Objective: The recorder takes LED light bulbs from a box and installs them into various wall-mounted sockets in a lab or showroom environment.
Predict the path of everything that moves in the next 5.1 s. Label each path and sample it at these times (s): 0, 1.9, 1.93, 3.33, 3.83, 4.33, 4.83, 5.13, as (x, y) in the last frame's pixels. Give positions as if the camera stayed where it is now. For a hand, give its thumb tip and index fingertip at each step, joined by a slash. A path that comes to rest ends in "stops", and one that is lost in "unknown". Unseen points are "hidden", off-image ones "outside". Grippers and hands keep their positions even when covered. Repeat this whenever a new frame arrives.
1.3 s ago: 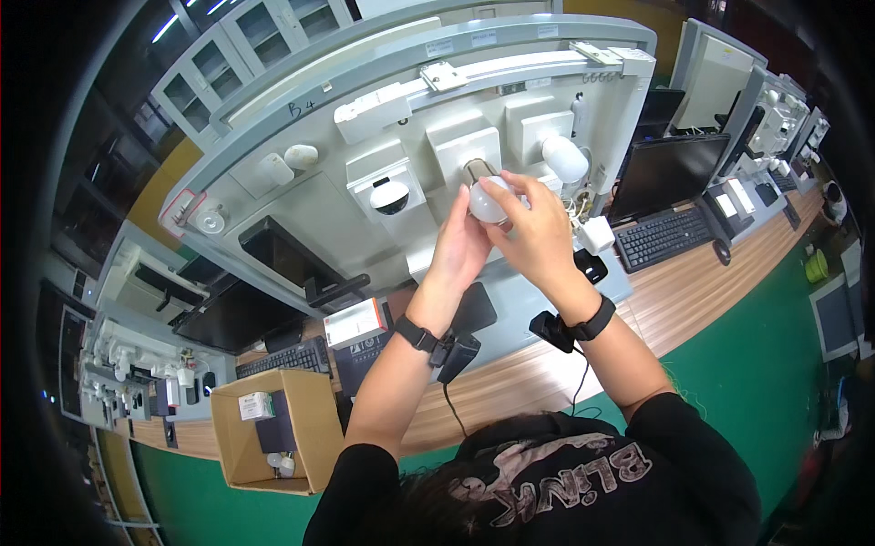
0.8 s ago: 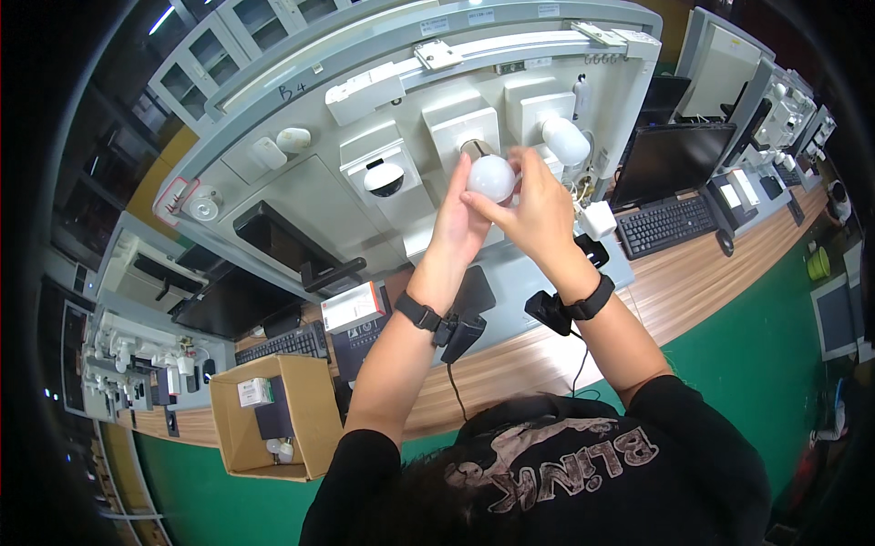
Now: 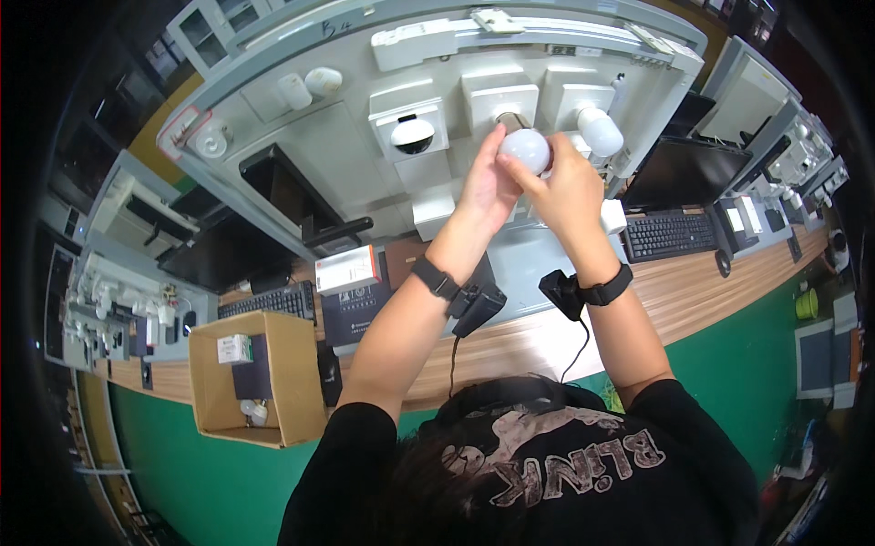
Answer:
round LED bulb with silver body: (522, 146) (504, 164) (505, 165) (503, 151) (521, 138) (512, 155) stops
left hand: (496, 123)/(527, 129) (463, 230)/(484, 222) (458, 235)/(478, 225) (353, 343)/(365, 331) (351, 355)/(363, 344) (353, 379)/(362, 367) (386, 413)/(393, 406) (351, 418)/(360, 412)
right hand: (502, 162)/(547, 153) (498, 161)/(547, 111) (499, 161)/(538, 111) (509, 134)/(526, 109) (517, 125)/(541, 102) (506, 144)/(545, 102) (535, 283)/(547, 260) (449, 342)/(449, 328)

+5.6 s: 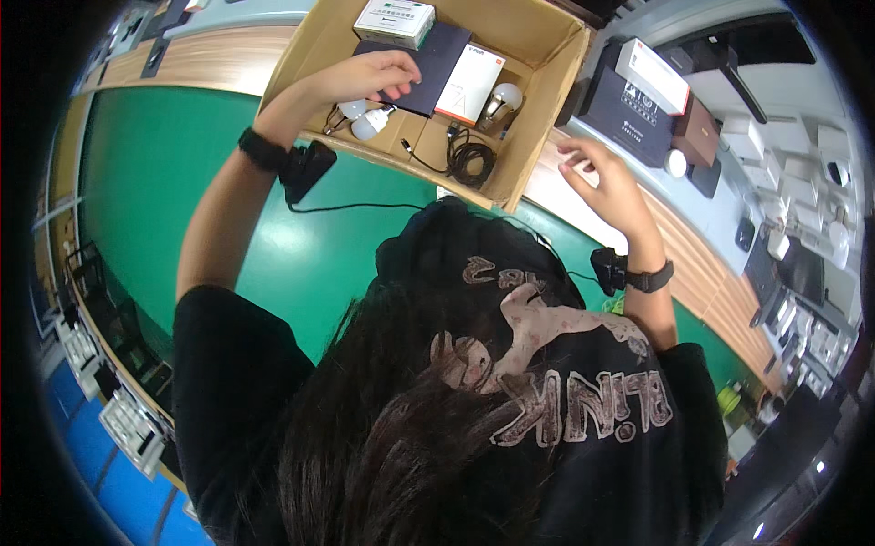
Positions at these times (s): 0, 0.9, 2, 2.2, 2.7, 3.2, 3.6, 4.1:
LED bulb with white body: (370, 123) (370, 123) (364, 129) (363, 126) (371, 126) (370, 129) (374, 132) (392, 104)
round LED bulb with silver body: (349, 111) hidden hidden hidden (339, 116) (337, 122) (341, 126) (351, 105)
left hand: (408, 70)/(416, 73) (352, 130)/(386, 122) (332, 126)/(378, 117) (333, 125)/(379, 118) (338, 126)/(386, 119) (341, 135)/(378, 121) (353, 135)/(372, 118) (375, 117)/(392, 98)
right hand: (565, 165)/(565, 144) (590, 203)/(597, 186) (578, 197)/(584, 180) (578, 198)/(584, 177) (558, 169)/(560, 151) (560, 164)/(564, 148) (569, 170)/(573, 154) (577, 172)/(581, 156)

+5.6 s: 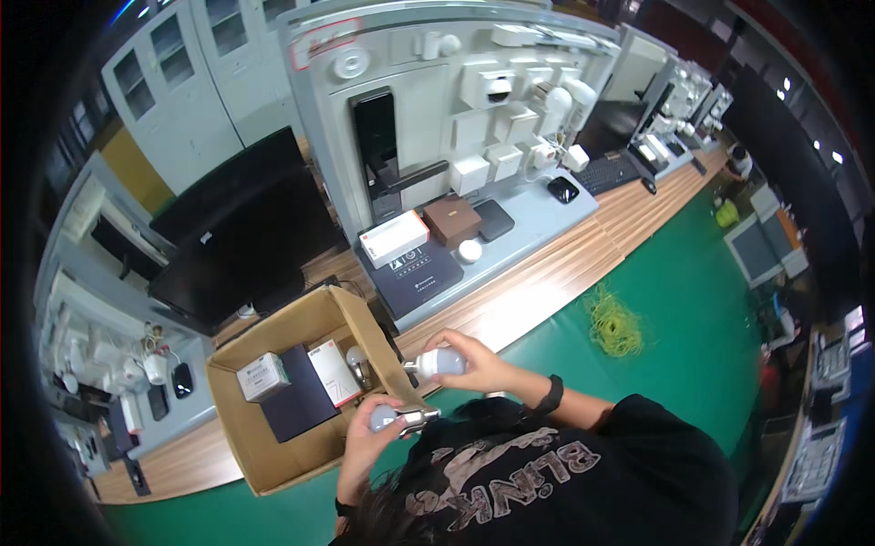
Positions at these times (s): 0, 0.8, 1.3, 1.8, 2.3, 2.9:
LED bulb with white body: (437, 363) (682, 343) (697, 349) (739, 316) (765, 327) (769, 300)
round LED bulb with silver body: (399, 420) (620, 340) (638, 321) (680, 295) (734, 293) (732, 276)
left hand: (406, 418)/(398, 403) (625, 331)/(622, 325) (643, 304)/(637, 309) (683, 282)/(678, 289) (738, 281)/(731, 287) (733, 264)/(729, 270)
right hand: (436, 376)/(430, 351) (675, 350)/(681, 331) (693, 353)/(695, 340) (736, 317)/(738, 310) (765, 325)/(765, 323) (768, 299)/(769, 296)

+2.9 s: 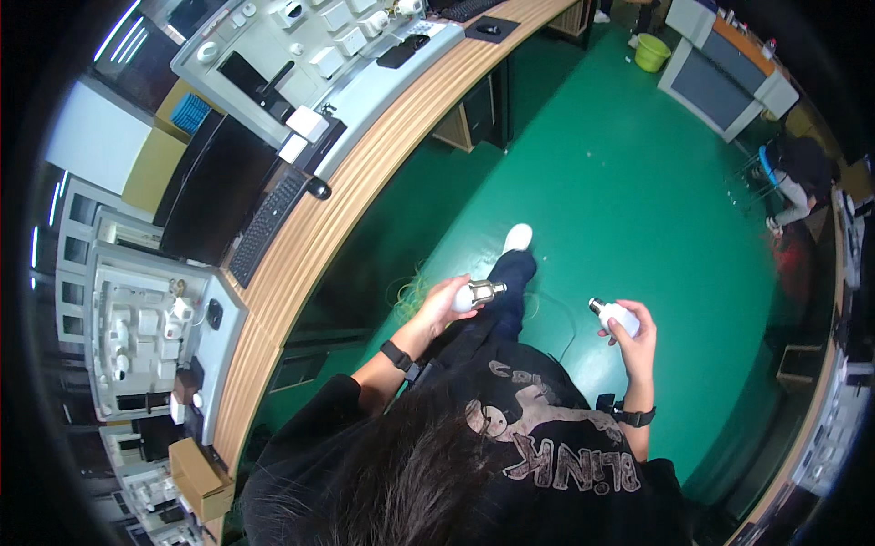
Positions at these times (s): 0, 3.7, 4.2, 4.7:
LED bulb with white body: (615, 317) hidden hidden outside
round LED bulb with silver body: (473, 295) hidden hidden outside

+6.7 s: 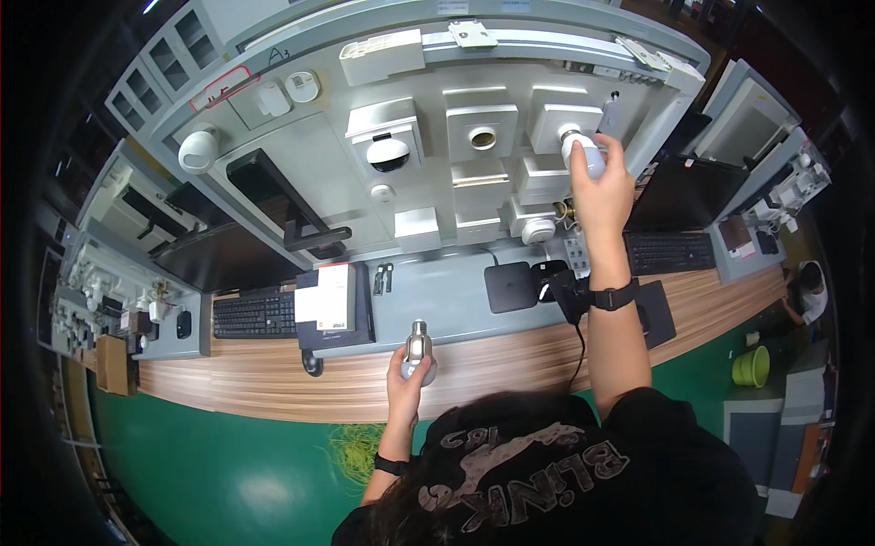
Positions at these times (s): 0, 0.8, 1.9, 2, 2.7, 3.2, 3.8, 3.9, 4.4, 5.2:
right hand: (574, 143)/(594, 138) (572, 146)/(600, 147) (571, 166)/(606, 141) (571, 171)/(604, 142) (578, 158)/(595, 170) (583, 170)/(602, 148) (600, 155)/(587, 183) (604, 159)/(596, 171) (573, 175)/(592, 146) (575, 161)/(602, 141)

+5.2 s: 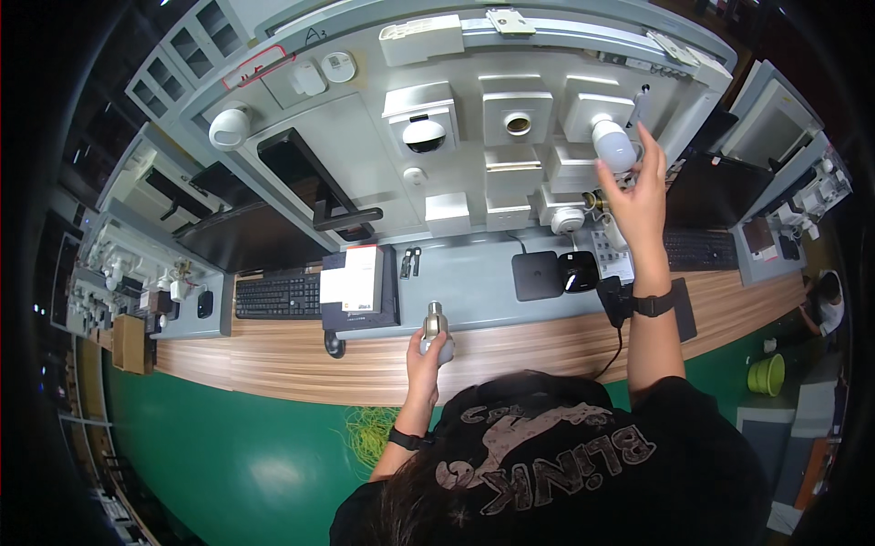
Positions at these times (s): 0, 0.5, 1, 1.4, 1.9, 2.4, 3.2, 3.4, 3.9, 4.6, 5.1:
round LED bulb with silver body: (436, 334) (436, 334) (435, 334) (436, 334) (436, 334) (435, 335) (480, 236) (510, 202) (525, 165) (526, 154) (533, 151)
left hand: (441, 330)/(429, 323) (443, 331)/(432, 324) (440, 331)/(430, 325) (441, 331)/(430, 324) (438, 331)/(432, 326) (439, 331)/(433, 326) (461, 236)/(468, 220) (487, 195)/(491, 178) (494, 154)/(505, 148) (463, 298)/(467, 290) (429, 359)/(433, 353)
right hand: (609, 151)/(635, 133) (602, 151)/(630, 139) (605, 145)/(627, 153) (598, 149)/(627, 126) (599, 146)/(627, 130) (598, 142)/(625, 134) (519, 248)/(526, 208) (502, 257)/(497, 203) (523, 200)/(533, 148) (515, 178)/(528, 138) (523, 157)/(557, 151)

